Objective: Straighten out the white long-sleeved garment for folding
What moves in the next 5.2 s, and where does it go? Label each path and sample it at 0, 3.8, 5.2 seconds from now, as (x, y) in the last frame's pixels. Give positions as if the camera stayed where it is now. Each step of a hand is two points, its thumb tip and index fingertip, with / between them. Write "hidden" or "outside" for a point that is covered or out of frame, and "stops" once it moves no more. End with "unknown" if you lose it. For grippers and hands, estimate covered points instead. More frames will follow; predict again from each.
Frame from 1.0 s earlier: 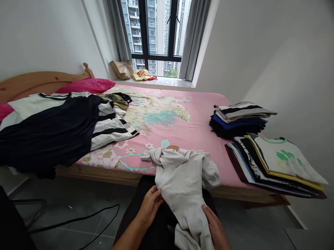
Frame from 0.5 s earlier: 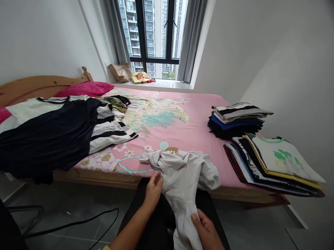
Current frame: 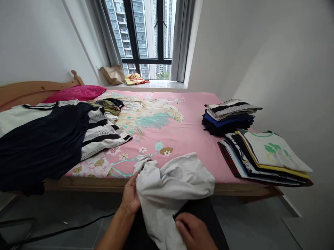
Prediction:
white long-sleeved garment: (168, 191) (221, 239) outside
left hand: (143, 174)/(150, 171) (194, 226)/(177, 227) outside

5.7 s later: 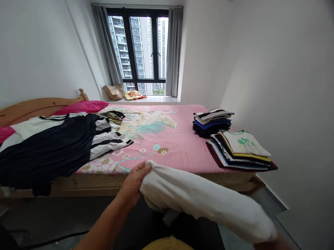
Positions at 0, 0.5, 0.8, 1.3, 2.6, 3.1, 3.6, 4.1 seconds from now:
white long-sleeved garment: (196, 198) (164, 176) (158, 176) (171, 202) (150, 177) (173, 164) (173, 148) (174, 153)
left hand: (149, 161)/(149, 164) (149, 155)/(150, 150) (151, 152)/(149, 144) (154, 175)/(155, 176) (133, 176)/(137, 148) (110, 147)/(109, 147) (148, 116)/(146, 112) (177, 184)/(179, 180)

